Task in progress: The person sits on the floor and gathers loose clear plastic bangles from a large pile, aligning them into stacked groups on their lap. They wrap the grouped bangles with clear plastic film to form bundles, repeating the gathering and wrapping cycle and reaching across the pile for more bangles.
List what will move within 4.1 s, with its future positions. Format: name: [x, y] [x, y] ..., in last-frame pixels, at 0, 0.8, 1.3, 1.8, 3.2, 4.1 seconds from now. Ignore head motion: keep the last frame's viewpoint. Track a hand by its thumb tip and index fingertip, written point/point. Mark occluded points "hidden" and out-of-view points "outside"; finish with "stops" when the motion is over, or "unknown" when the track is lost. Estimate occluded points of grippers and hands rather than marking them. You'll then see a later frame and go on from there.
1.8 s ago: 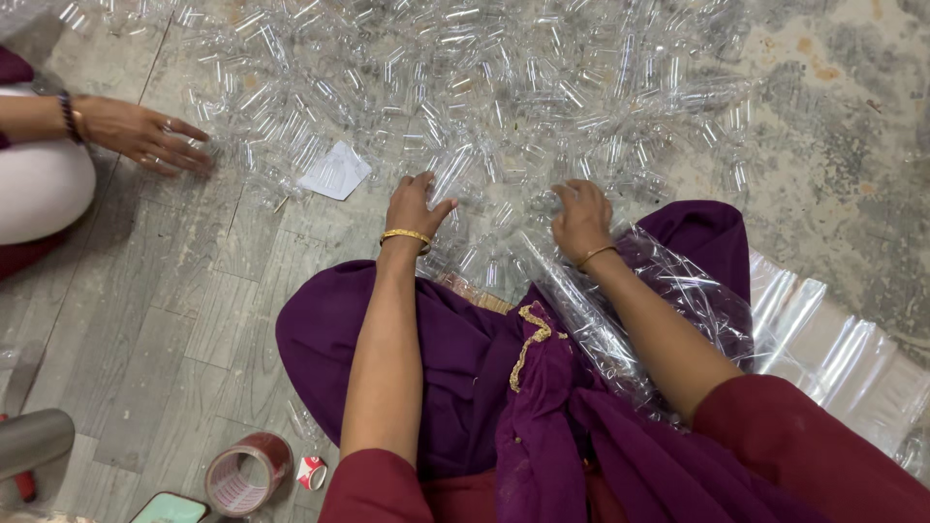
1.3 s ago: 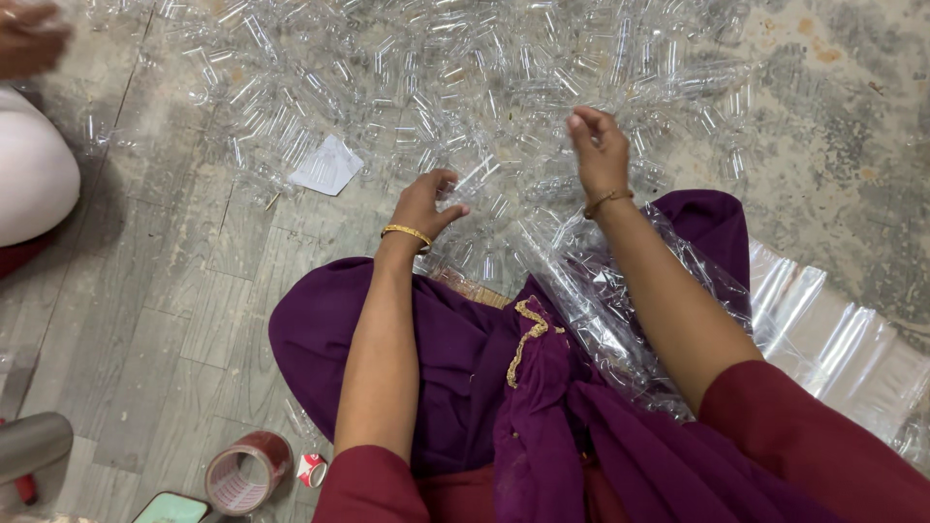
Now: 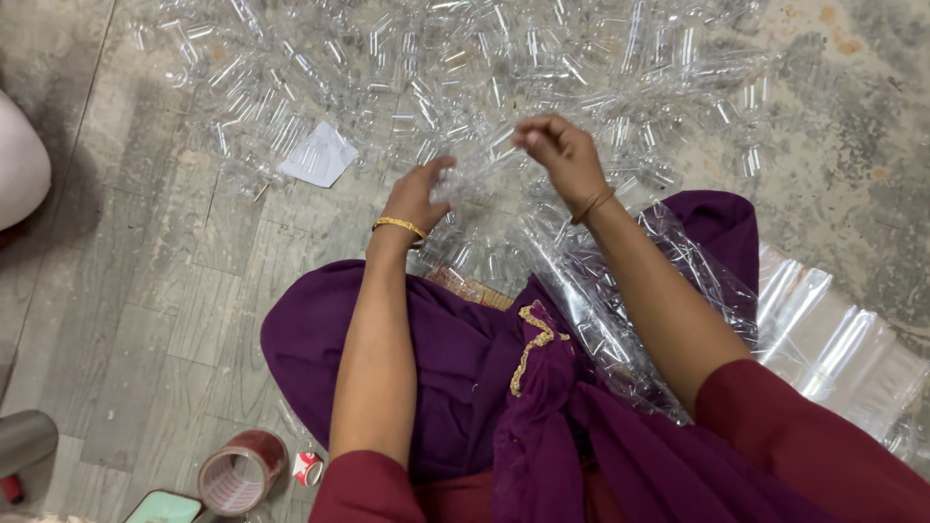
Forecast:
stack of clear plastic cups: [477, 160] [468, 145] [445, 137] [481, 141] [324, 87] [303, 90]
left hand: [452, 206]/[452, 158] [434, 197]/[430, 150] [412, 195]/[405, 149] [434, 200]/[434, 152] [374, 174]/[334, 147] [382, 177]/[334, 157]
right hand: [529, 140]/[526, 122] [522, 114]/[513, 102] [543, 113]/[545, 104] [544, 92]/[534, 96] [591, 170]/[601, 114] [595, 175]/[601, 130]

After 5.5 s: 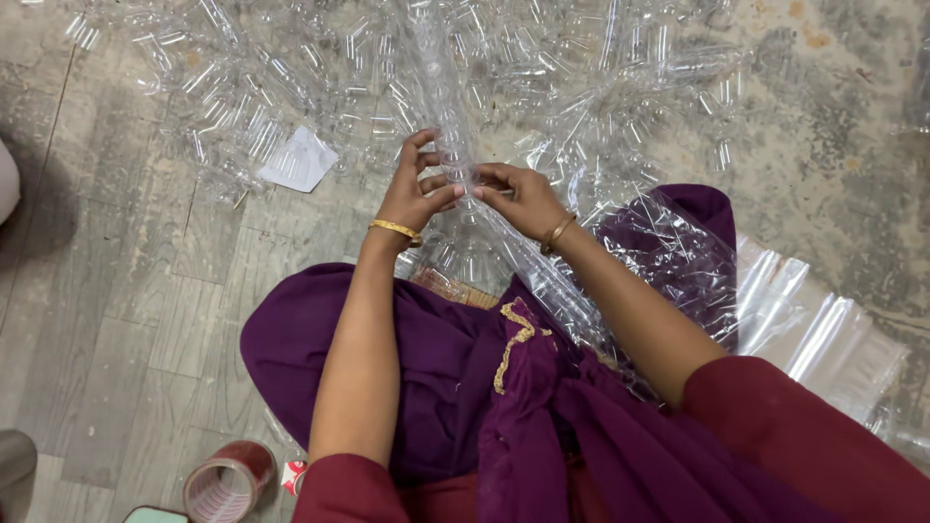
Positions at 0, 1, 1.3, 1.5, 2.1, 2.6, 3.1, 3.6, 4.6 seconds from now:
stack of clear plastic cups: [442, 99] [475, 133] [483, 136] [488, 133] [545, 92] [838, 245] [869, 415] [715, 344] [678, 320]
clear plastic bag: [632, 283] [632, 283] [632, 283] [632, 283] [632, 283] [639, 297] [647, 280] [652, 272] [654, 300]
left hand: [457, 195]/[432, 140] [467, 218]/[447, 179] [466, 221]/[448, 181] [464, 224]/[449, 185] [549, 194]/[529, 131] [726, 373]/[741, 307] [734, 335]/[745, 327] [768, 377]/[824, 321] [537, 203]/[556, 167]
right hand: [477, 193]/[477, 169] [483, 196]/[496, 132] [502, 178]/[501, 131] [507, 156]/[520, 98] [537, 209]/[542, 164] [802, 321]/[833, 276] [843, 466]/[873, 436] [779, 419]/[790, 388] [700, 438]/[735, 352]

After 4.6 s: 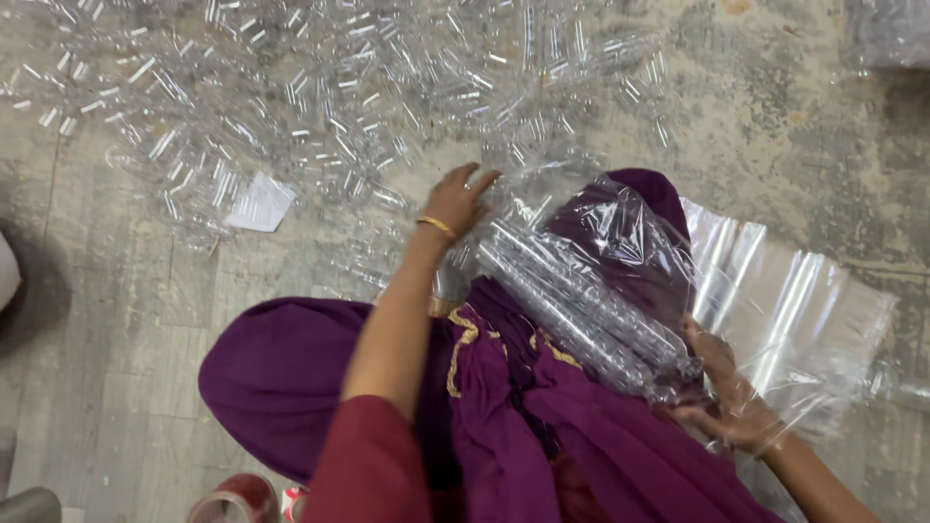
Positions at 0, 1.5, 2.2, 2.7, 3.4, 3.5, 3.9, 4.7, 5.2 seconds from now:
stack of clear plastic cups: [599, 298] [522, 282] [522, 282] [522, 282] hidden hidden hidden hidden hidden
stack of clear plastic cups: hidden hidden hidden hidden [365, 186] [365, 189] [373, 193] [405, 203] [421, 197]
clear plastic bag: [596, 283] [552, 288] [552, 288] [552, 288] [537, 307] [544, 301] [557, 289] stops
left hand: [489, 208]/[499, 171] [369, 209]/[375, 181] [430, 162]/[409, 125] [415, 238]/[387, 213] [381, 184]/[369, 170] [377, 184]/[362, 169] [390, 196]/[360, 177] [419, 207]/[397, 184] [432, 215]/[414, 175]
right hand: [673, 415]/[694, 323] [750, 146]/[720, 121] [561, 162]/[564, 141] [541, 117]/[545, 98] [452, 241]/[447, 223] [490, 246]/[491, 239] [464, 166]/[456, 159] [485, 131]/[473, 108] [452, 164]/[434, 156]

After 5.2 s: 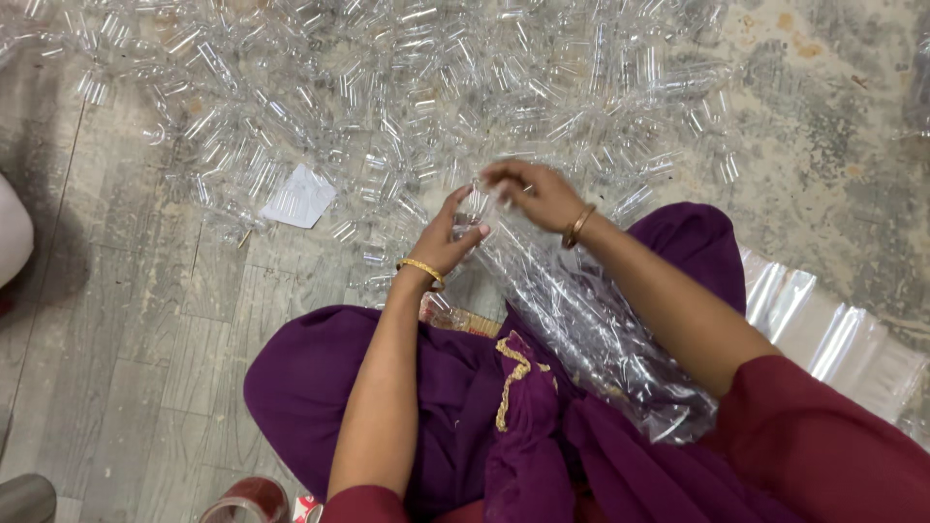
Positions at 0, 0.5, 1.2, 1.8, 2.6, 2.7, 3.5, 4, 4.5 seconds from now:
stack of clear plastic cups: [474, 211] [460, 203] [455, 209] [455, 204] [448, 200] [446, 204] [447, 207] [420, 208] [411, 211]
left hand: [486, 231]/[467, 187] [474, 219]/[453, 181] [467, 221]/[445, 182] [468, 219]/[442, 176] [460, 221]/[435, 177] [458, 226]/[432, 183] [460, 223]/[433, 182] [442, 216]/[411, 190] [424, 221]/[405, 199]
right hand: [509, 180]/[491, 170] [586, 86]/[576, 32] [620, 113]/[605, 113] [703, 75]/[688, 58] [662, 138]/[664, 107] [646, 151]/[641, 126] [637, 73]/[646, 62] [526, 179]/[524, 147] [493, 275]/[489, 238]

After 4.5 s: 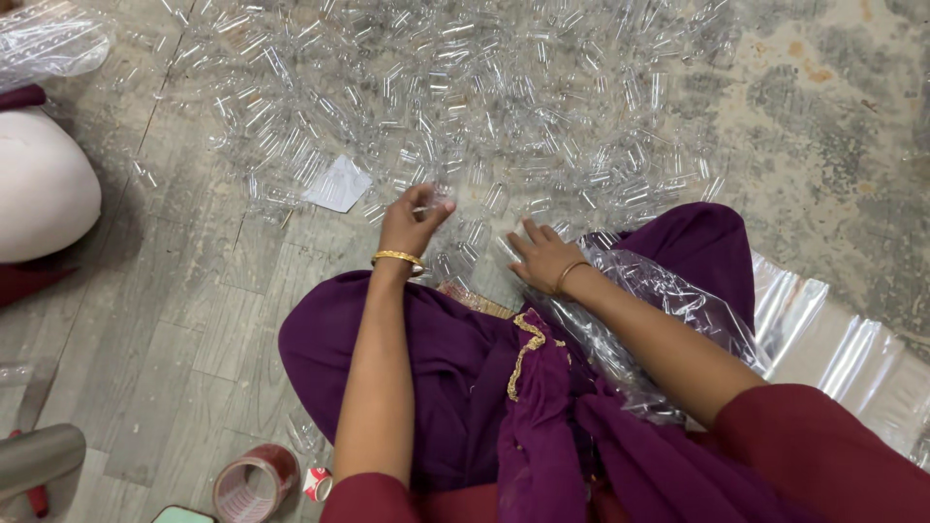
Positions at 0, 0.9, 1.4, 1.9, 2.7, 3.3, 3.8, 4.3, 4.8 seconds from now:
stack of clear plastic cups: [439, 199] [450, 209] [452, 205] [414, 181] [422, 178] [519, 197] [551, 168] [461, 196] [426, 191]
left hand: [450, 208]/[434, 190] [460, 228]/[441, 196] [465, 224]/[450, 193] [434, 197]/[407, 173] [439, 196]/[412, 167] [415, 232]/[404, 227] [471, 237]/[436, 237] [471, 222]/[441, 184] [411, 232]/[396, 202]
right hand: [511, 267]/[509, 234] [523, 172]/[519, 164] [497, 162]/[489, 159] [444, 305]/[420, 294] [473, 205]/[473, 173] [507, 210]/[516, 187] [529, 183]/[550, 159] [466, 191]/[465, 181] [493, 162]/[495, 156]

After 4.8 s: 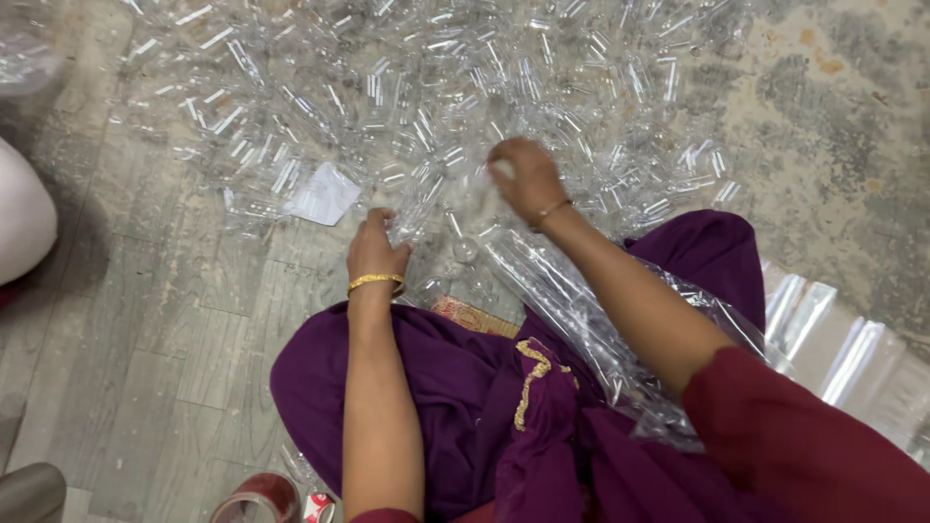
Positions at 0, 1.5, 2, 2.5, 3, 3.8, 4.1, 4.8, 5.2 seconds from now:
stack of clear plastic cups: [420, 200] [458, 184] [497, 196] [467, 171] [507, 166] [502, 141] [507, 142] [518, 157] [526, 153]
left hand: [406, 245]/[387, 213] [417, 234]/[426, 186] [447, 244]/[464, 190] [414, 235]/[427, 185] [441, 240]/[449, 191] [474, 238]/[461, 182] [473, 241]/[462, 184] stops
right hand: [492, 168]/[494, 162] [588, 108]/[575, 102] [549, 163]/[536, 160] [540, 176]/[546, 148] [574, 132]/[572, 119] [482, 269]/[482, 214] [490, 251]/[492, 204] [542, 190]/[569, 130] [572, 171]/[610, 99]

